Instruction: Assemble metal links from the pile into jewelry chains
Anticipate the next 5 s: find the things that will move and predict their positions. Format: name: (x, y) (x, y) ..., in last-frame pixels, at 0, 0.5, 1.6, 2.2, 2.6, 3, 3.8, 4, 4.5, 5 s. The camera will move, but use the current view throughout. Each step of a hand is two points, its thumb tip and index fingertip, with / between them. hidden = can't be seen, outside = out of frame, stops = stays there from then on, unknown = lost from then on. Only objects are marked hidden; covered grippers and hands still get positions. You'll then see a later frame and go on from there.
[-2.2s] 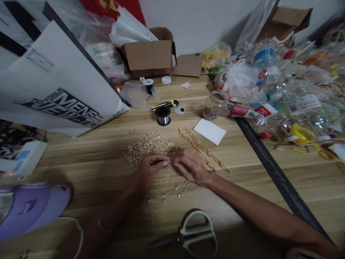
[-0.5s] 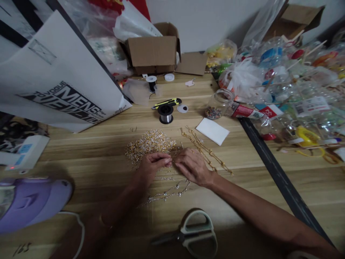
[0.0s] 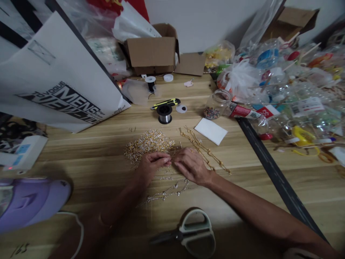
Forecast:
short chain of small metal links: (171, 161) (171, 162) (171, 163) (170, 161) (170, 159) (171, 160) (172, 164) (172, 164) (174, 162) (175, 155)
right hand: (176, 164)/(175, 163) (176, 164)/(174, 163) (176, 164)/(175, 163) (176, 164)/(174, 163) (177, 165)/(174, 163) (177, 165)/(176, 163) (177, 168)/(176, 167) (178, 166)/(176, 164) (178, 161)/(177, 161) (179, 153)/(177, 154)

